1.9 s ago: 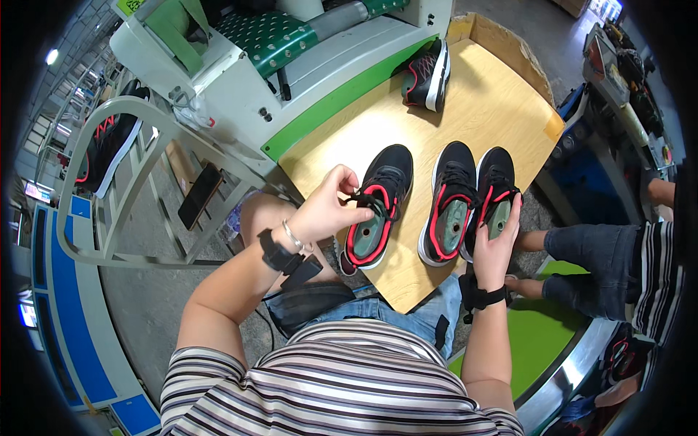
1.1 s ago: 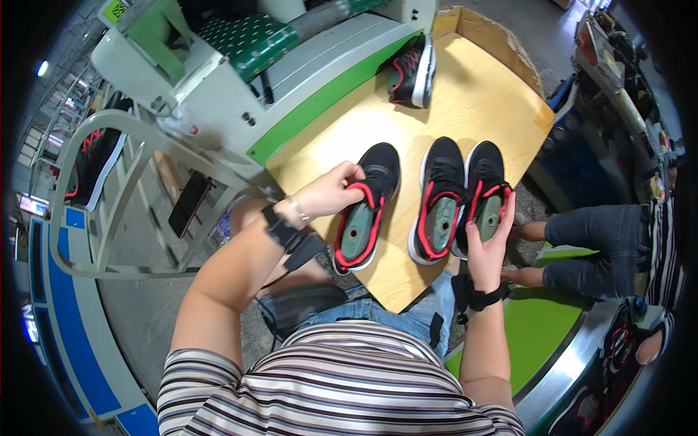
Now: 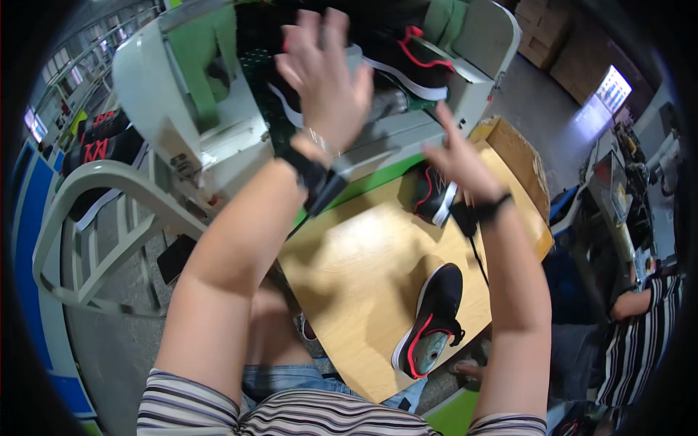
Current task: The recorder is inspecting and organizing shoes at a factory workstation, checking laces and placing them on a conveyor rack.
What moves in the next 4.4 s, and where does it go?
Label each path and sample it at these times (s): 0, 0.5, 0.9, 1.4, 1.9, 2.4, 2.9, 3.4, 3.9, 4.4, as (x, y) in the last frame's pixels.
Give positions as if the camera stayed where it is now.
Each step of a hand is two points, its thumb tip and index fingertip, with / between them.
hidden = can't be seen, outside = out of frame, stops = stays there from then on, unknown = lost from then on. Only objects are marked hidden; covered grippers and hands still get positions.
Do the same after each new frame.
black sneaker with red trim: (431, 322) (430, 317) (435, 320) (435, 320) (436, 322) (436, 323) (438, 321) (491, 247) (408, 58) (408, 58)
black sneaker with red trim: (434, 193) (433, 186) (353, 302) (356, 328) (356, 324) (358, 329) (356, 319) (329, 299) (268, 103) (268, 103)
black sneaker with red trim: hidden hidden (391, 284) (391, 284) (391, 284) (391, 284) (391, 284) (391, 284) (391, 284) (343, 252)
black sneaker with red trim: hidden hidden hidden hidden hidden hidden hidden (540, 194) (540, 194) (460, 190)
left hand: (362, 69)/(337, 24) (426, 222)/(410, 175) (329, 332)/(319, 278) (375, 280)/(387, 262) (374, 285)/(372, 270) (357, 331)/(361, 324) (362, 357)/(332, 291) (281, 308)/(301, 236) (349, 126)/(303, 71) (331, 292)/(310, 238)
right hand: (425, 148)/(444, 103) (420, 346)/(448, 311) (428, 342)/(459, 309) (429, 338)/(463, 308) (429, 338)/(463, 309) (428, 339)/(461, 310) (400, 358)/(456, 339) (504, 283)/(520, 247) (412, 156)/(426, 119) (440, 184)/(480, 181)

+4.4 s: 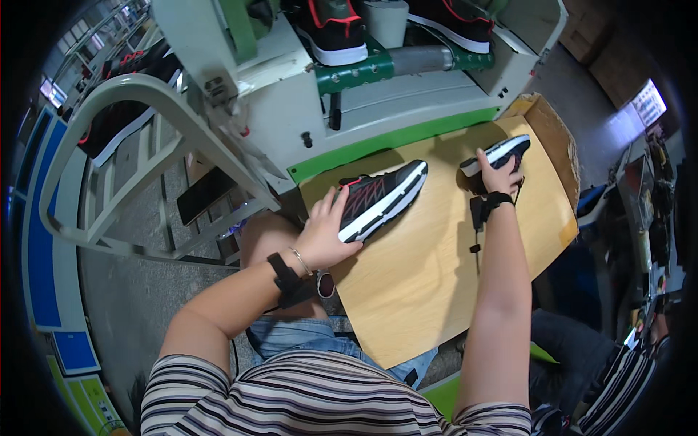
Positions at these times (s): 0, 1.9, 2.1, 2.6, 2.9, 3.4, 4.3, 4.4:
black sneaker with red trim: (378, 201) (405, 273) (405, 273) (397, 273) (397, 272) (357, 24) (328, 25) (328, 25)
black sneaker with red trim: (496, 159) (440, 296) (440, 295) (440, 294) (453, 294) (508, 33) (442, 14) (442, 14)
black sneaker with red trim: hidden hidden hidden (473, 156) (473, 156) (473, 156) (446, 200) (445, 212)
left hand: (358, 244)/(343, 186) (397, 289)/(405, 279) (402, 277)/(407, 268) (402, 303)/(379, 240) (398, 298)/(388, 239) (375, 32)/outside (371, 263)/(361, 214) (373, 258)/(365, 210)
right hand: (476, 152)/(514, 156) (455, 316)/(456, 306) (457, 302)/(459, 297) (424, 336)/(463, 309) (443, 331)/(479, 305) (521, 53)/(541, 39) (467, 235)/(495, 204) (448, 247)/(474, 209)

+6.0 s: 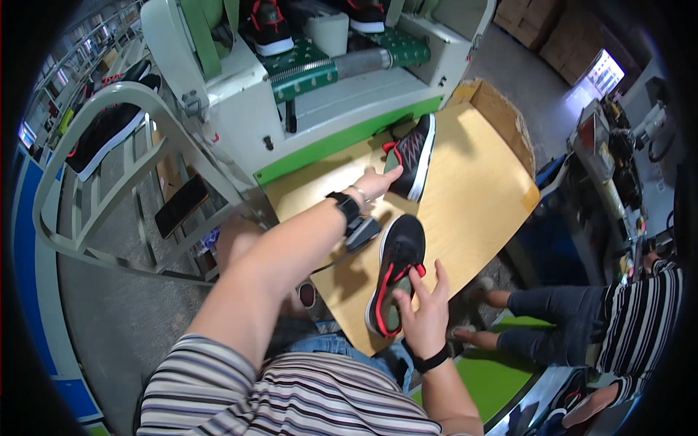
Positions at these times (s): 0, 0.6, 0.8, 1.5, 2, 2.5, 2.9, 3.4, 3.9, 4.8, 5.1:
black sneaker with red trim: (397, 272) (392, 275) (389, 279) (387, 279) (439, 180) (374, 17) (346, 5) stops
black sneaker with red trim: (410, 158) (351, 202) (322, 244) (323, 239) (303, 179) (283, 37) (264, 32) stops
black sneaker with red trim: hidden hidden hidden hidden hidden (402, 125) (390, 153) (423, 181) (366, 245) (370, 242) (371, 242)
left hand: (399, 168)/(378, 168) (341, 220)/(326, 206) (320, 267)/(304, 257) (343, 246)/(310, 193) (284, 181)/(289, 137) (316, 48)/(268, 33) (328, 240)/(307, 204) (333, 237)/(312, 203) (340, 226)/(320, 195) (334, 242)/(324, 213) (340, 247)/(325, 215)
right hand: (392, 294)/(413, 271) (381, 303)/(411, 266) (382, 303)/(411, 266) (377, 310)/(417, 274) (470, 209)/(487, 182) (371, 73)/(376, 44) (370, 199)/(386, 162) (408, 184)/(450, 176) (366, 280)/(399, 236) (369, 271)/(400, 231) (370, 272)/(401, 232)

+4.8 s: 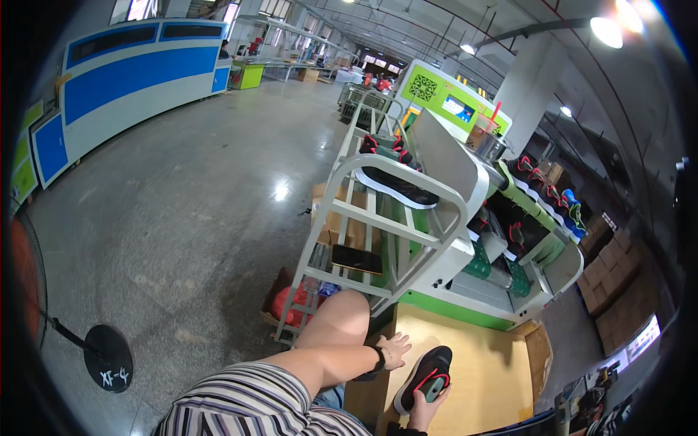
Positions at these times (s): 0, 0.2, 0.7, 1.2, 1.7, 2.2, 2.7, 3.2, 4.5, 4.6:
black sneaker with red trim: (425, 379) (426, 380) (426, 380) (426, 380) (425, 357) (415, 341) (407, 341) (409, 340) (404, 349) (401, 350)
black sneaker with red trim: hidden hidden (482, 334) (482, 334) (482, 334) (482, 334) (487, 337) (455, 366) (449, 371) (445, 371)
left hand: (401, 365)/(408, 345) (403, 370)/(409, 346) (404, 369)/(409, 347) (403, 369)/(409, 348) (431, 359)/(430, 338) (416, 366)/(422, 341) (416, 365)/(421, 341) (415, 362)/(419, 331) (411, 336)/(407, 328) (408, 342)/(406, 330)
right hand: (416, 393)/(448, 383) (417, 394)/(449, 384) (417, 391)/(447, 384) (416, 391)/(446, 384) (400, 374)/(436, 361) (455, 339)/(457, 327) (467, 344)/(502, 335) (444, 384)/(467, 377) (458, 365)/(457, 361) (457, 393)/(456, 384)

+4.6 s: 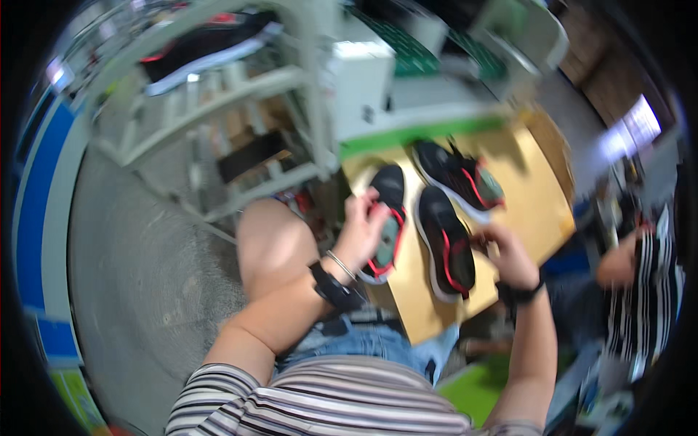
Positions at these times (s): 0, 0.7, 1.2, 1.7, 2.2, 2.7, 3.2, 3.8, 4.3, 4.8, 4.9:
black sneaker with red trim: (383, 221) (400, 212) (392, 205) (400, 204) (408, 36) (379, 13) stops
black sneaker with red trim: (446, 243) (430, 262) (444, 245) (516, 196) (494, 42) (499, 53) stops
black sneaker with red trim: (458, 178) (458, 178) (458, 178) (458, 178) (458, 178) (449, 212) (429, 232) (431, 233) (430, 227) (427, 230) (425, 230)
black sneaker with red trim: hidden hidden hidden hidden hidden (522, 147) (522, 147) (522, 147) (528, 141) (520, 168) (515, 179)
left hand: (384, 209)/(375, 193) (405, 211)/(385, 191) (400, 247)/(389, 197) (400, 205)/(390, 154) (451, 29)/(397, 6) (424, 188)/(411, 172) (429, 255)/(429, 249) (420, 231)/(429, 215) (433, 271)/(443, 245) stops
right hand: (480, 252)/(473, 241) (457, 257)/(469, 233) (448, 278)/(473, 253) (520, 230)/(526, 215) (495, 72)/(512, 51) (438, 245)/(467, 221) (410, 269)/(435, 248) (414, 286)/(438, 243) (482, 131)/(492, 125) (507, 190)/(531, 179) (500, 212)/(524, 193)

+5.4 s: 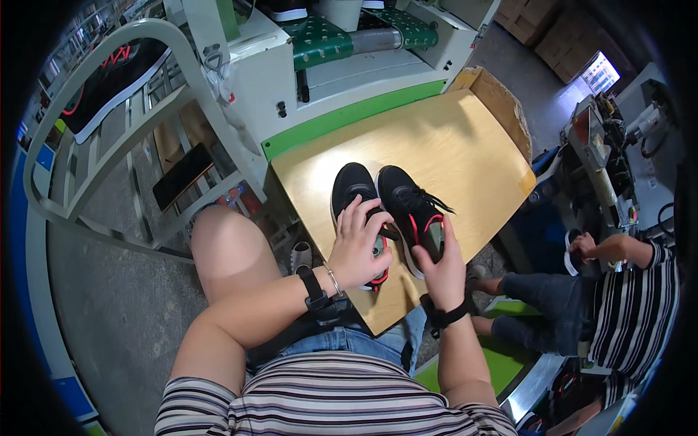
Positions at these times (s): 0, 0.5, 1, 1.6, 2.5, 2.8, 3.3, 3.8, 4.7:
black sneaker with red trim: (359, 221) (360, 224) (359, 214) (364, 218) (308, 11) stops
black sneaker with red trim: (413, 216) (409, 233) (409, 228) (411, 227) (392, 5) stops
black sneaker with red trim: hidden (392, 126) (392, 126) (392, 126) (392, 126) (419, 127) (385, 187) (345, 216) (341, 206)
black sneaker with red trim: hidden hidden hidden hidden hidden hidden (596, 144) (596, 144) (441, 125)
left hand: (386, 249)/(389, 219) (384, 249)/(390, 220) (387, 252)/(393, 221) (392, 270)/(354, 210) (372, 27)/outside (354, 170)/(328, 117) (338, 207)/(330, 182) (357, 214)/(340, 184) (376, 253)/(365, 210)
right hand: (418, 251)/(445, 218) (422, 204)/(412, 190) (436, 252)/(435, 240) (407, 287)/(439, 248) (393, 58)/(415, 30) (390, 174)/(421, 141) (379, 221)/(414, 186) (346, 271)/(376, 220) (433, 118)/(474, 106)

